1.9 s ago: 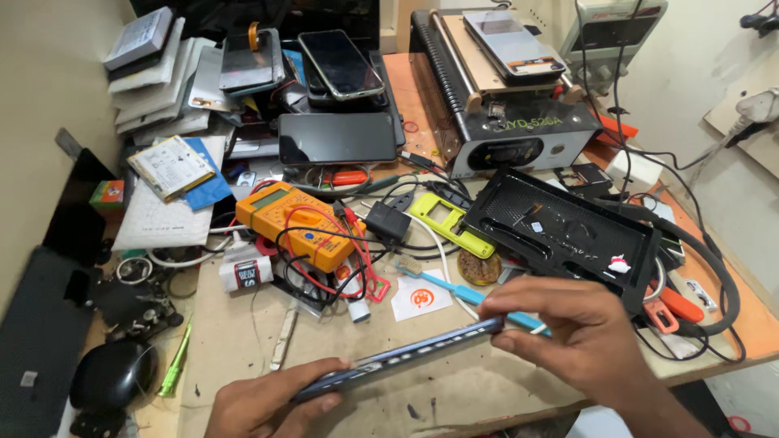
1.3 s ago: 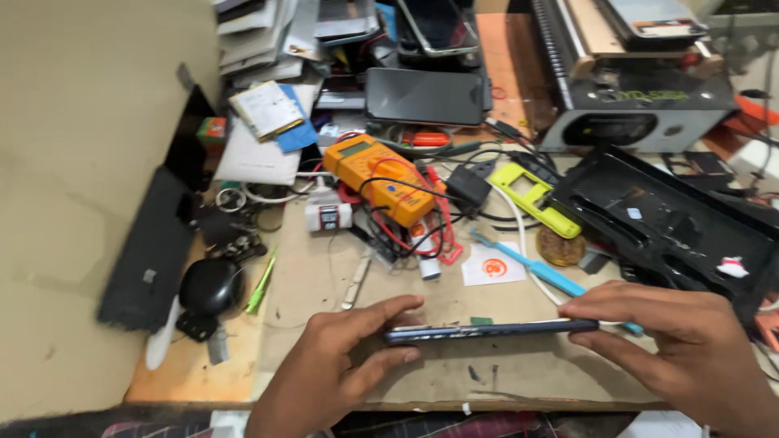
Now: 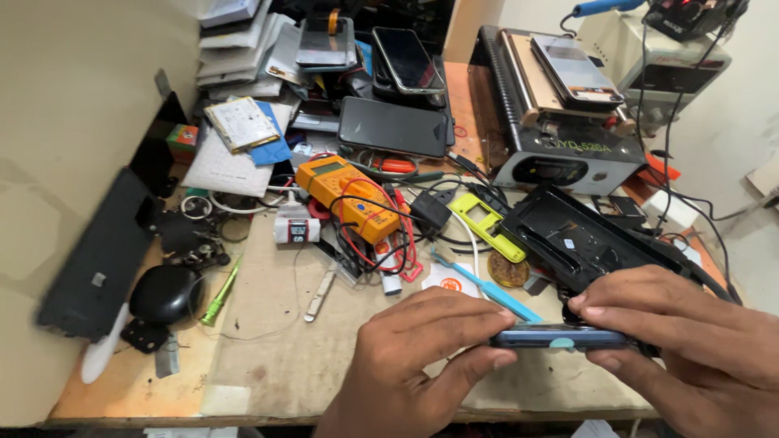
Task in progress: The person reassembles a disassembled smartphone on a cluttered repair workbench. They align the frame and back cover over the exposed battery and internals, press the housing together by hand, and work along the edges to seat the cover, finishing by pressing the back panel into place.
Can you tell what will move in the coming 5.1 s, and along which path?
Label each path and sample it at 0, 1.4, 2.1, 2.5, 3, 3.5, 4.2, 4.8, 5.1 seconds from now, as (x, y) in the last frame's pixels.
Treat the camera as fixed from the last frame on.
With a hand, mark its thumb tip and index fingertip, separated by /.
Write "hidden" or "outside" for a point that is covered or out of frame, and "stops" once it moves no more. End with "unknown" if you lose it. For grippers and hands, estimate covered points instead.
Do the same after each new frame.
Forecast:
dark blue smartphone: (561, 338) (471, 354) (416, 315) (410, 311) (425, 332) (438, 324) (432, 326) stops
left hand: (507, 362)/(502, 322) (443, 365)/(438, 338) (332, 299)/(316, 246) (336, 298)/(344, 278) (368, 373)/(363, 332) (384, 347)/(386, 320) (395, 345)/(394, 328) (407, 354)/(406, 331) (412, 350)/(406, 333)
right hand: (586, 348)/(583, 303) (483, 380)/(498, 339) (490, 316)/(482, 276) (450, 393)/(458, 321) (494, 351)/(485, 315) (514, 346)/(499, 314) (498, 348)/(487, 319) (475, 357)/(466, 331) (462, 358)/(460, 333)

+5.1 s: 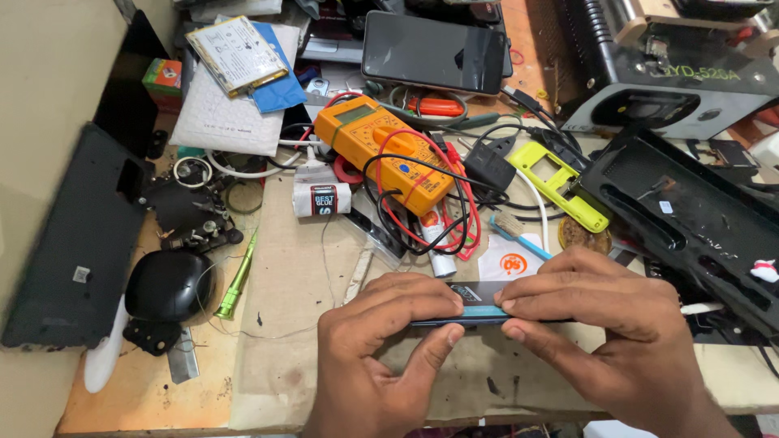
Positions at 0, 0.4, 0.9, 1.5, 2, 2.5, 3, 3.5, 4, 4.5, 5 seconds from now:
dark blue smartphone: (482, 307) (478, 301) (482, 314) (473, 325) (473, 321) (481, 324) (483, 327) (490, 336) (489, 340) (501, 344) (505, 337)
left hand: (457, 329)/(451, 312) (461, 320)/(453, 298) (475, 332)/(456, 306) (478, 331)/(456, 313) (474, 328)/(456, 308) (477, 330)/(458, 310) (482, 337)/(462, 315) (484, 349)/(465, 329) (481, 357)/(459, 330) (490, 364)/(475, 335) (494, 359)/(480, 330)
right hand: (512, 334)/(511, 308) (503, 331)/(502, 287) (512, 330)/(515, 294) (515, 346)/(506, 323) (516, 343)/(508, 318) (512, 342)/(514, 316) (520, 349)/(514, 329) (516, 353)/(523, 327) (511, 353)/(519, 331) (523, 375)/(525, 338) (522, 354)/(538, 349)

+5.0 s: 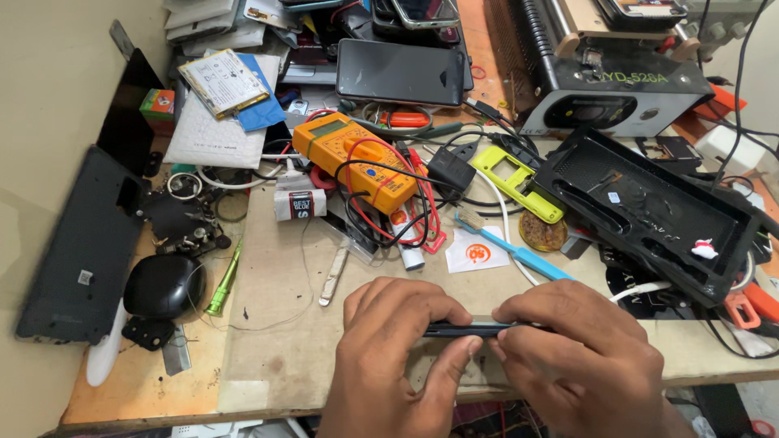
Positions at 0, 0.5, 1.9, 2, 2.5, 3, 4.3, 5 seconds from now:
dark blue smartphone: (480, 327) (482, 331) (484, 333) (485, 332) (508, 337) (470, 299) (448, 344) hidden
left hand: (471, 348)/(455, 320) (479, 348)/(466, 322) (482, 350)/(473, 323) (479, 350)/(471, 320) (486, 362)/(482, 337) (441, 373)/(444, 356) (407, 353)/(407, 322) unknown
right hand: (497, 343)/(510, 336) (500, 335)/(516, 327) (509, 341)/(511, 324) (514, 348)/(505, 330) (530, 420)/(518, 301) (503, 365)/(489, 236) (505, 362)/(508, 322) (683, 236)/(665, 216)

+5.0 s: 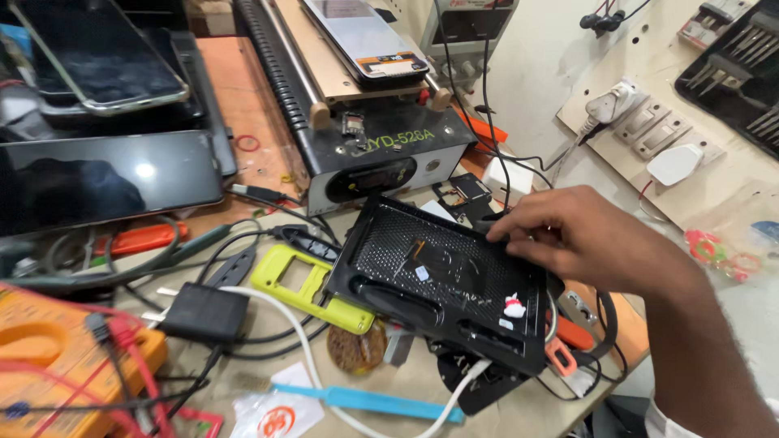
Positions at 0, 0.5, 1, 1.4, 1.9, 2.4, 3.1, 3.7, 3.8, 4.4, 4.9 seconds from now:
right hand: (505, 255)/(487, 238) (501, 273)/(487, 263) (501, 265)/(489, 251) (507, 246)/(501, 234) outside (377, 422)/(356, 405) outside/(352, 401) outside outside outside outside/(354, 432)

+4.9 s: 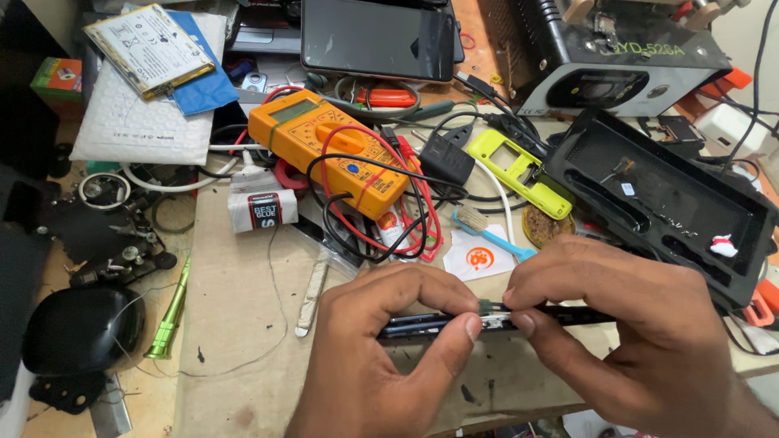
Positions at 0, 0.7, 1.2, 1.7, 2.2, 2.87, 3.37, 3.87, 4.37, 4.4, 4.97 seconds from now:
dark blue smartphone: (497, 320) (500, 322) (487, 322) (485, 324) (477, 319) (480, 322) (483, 327) (487, 330) stops
small thin dark side button: (494, 304) (493, 301) (487, 305) (481, 302) (482, 292) (487, 299) (493, 304) (497, 304) stops
left hand: (468, 327)/(461, 315) (470, 338)/(466, 324) (467, 339)/(467, 316) (470, 341)/(468, 318) (463, 345)/(453, 302) (462, 347)/(455, 319) (466, 351)/(463, 319) (469, 354)/(468, 322) stops
right hand: (528, 321)/(520, 298) (524, 315)/(521, 294) (510, 349)/(503, 321) (503, 341)/(502, 314) (506, 330)/(510, 304) (511, 333)/(513, 311) (520, 343)/(515, 314) stops

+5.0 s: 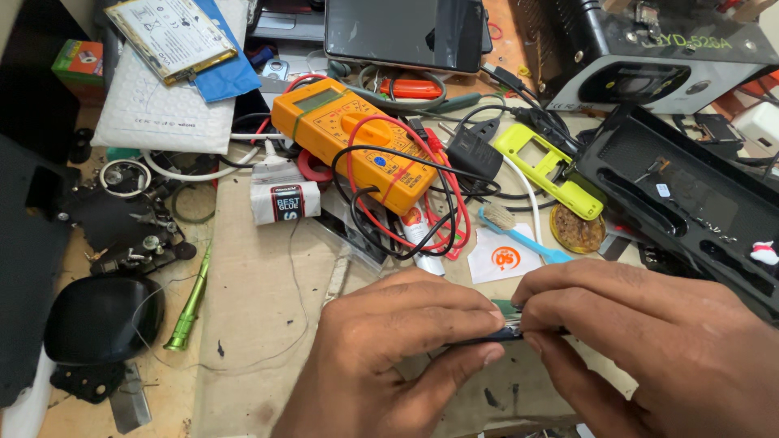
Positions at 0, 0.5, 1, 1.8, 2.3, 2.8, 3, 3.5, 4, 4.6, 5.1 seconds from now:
dark blue smartphone: (509, 333) (511, 328) (518, 326) (526, 323) (520, 322) (519, 325) (518, 324) (516, 327) (512, 338) (515, 331) (517, 327)
left hand: (495, 357)/(494, 324) (498, 355)/(495, 321) (509, 347)/(496, 327) (506, 349)/(495, 330) (507, 342)/(495, 319) (500, 345)/(492, 320) (501, 345)/(491, 319) (501, 348)/(492, 317) (506, 360)/(492, 324) (473, 348)/(458, 323) (472, 347)/(464, 324)
right hand: (536, 341)/(536, 315) (541, 339)/(543, 320) (536, 346)/(535, 312) (551, 335)/(541, 304) (555, 341)/(549, 315) (553, 346)/(547, 324) (552, 346)/(545, 319) (547, 351)/(540, 322) (547, 369)/(532, 330) (626, 343)/(625, 305) (596, 330)/(604, 296)

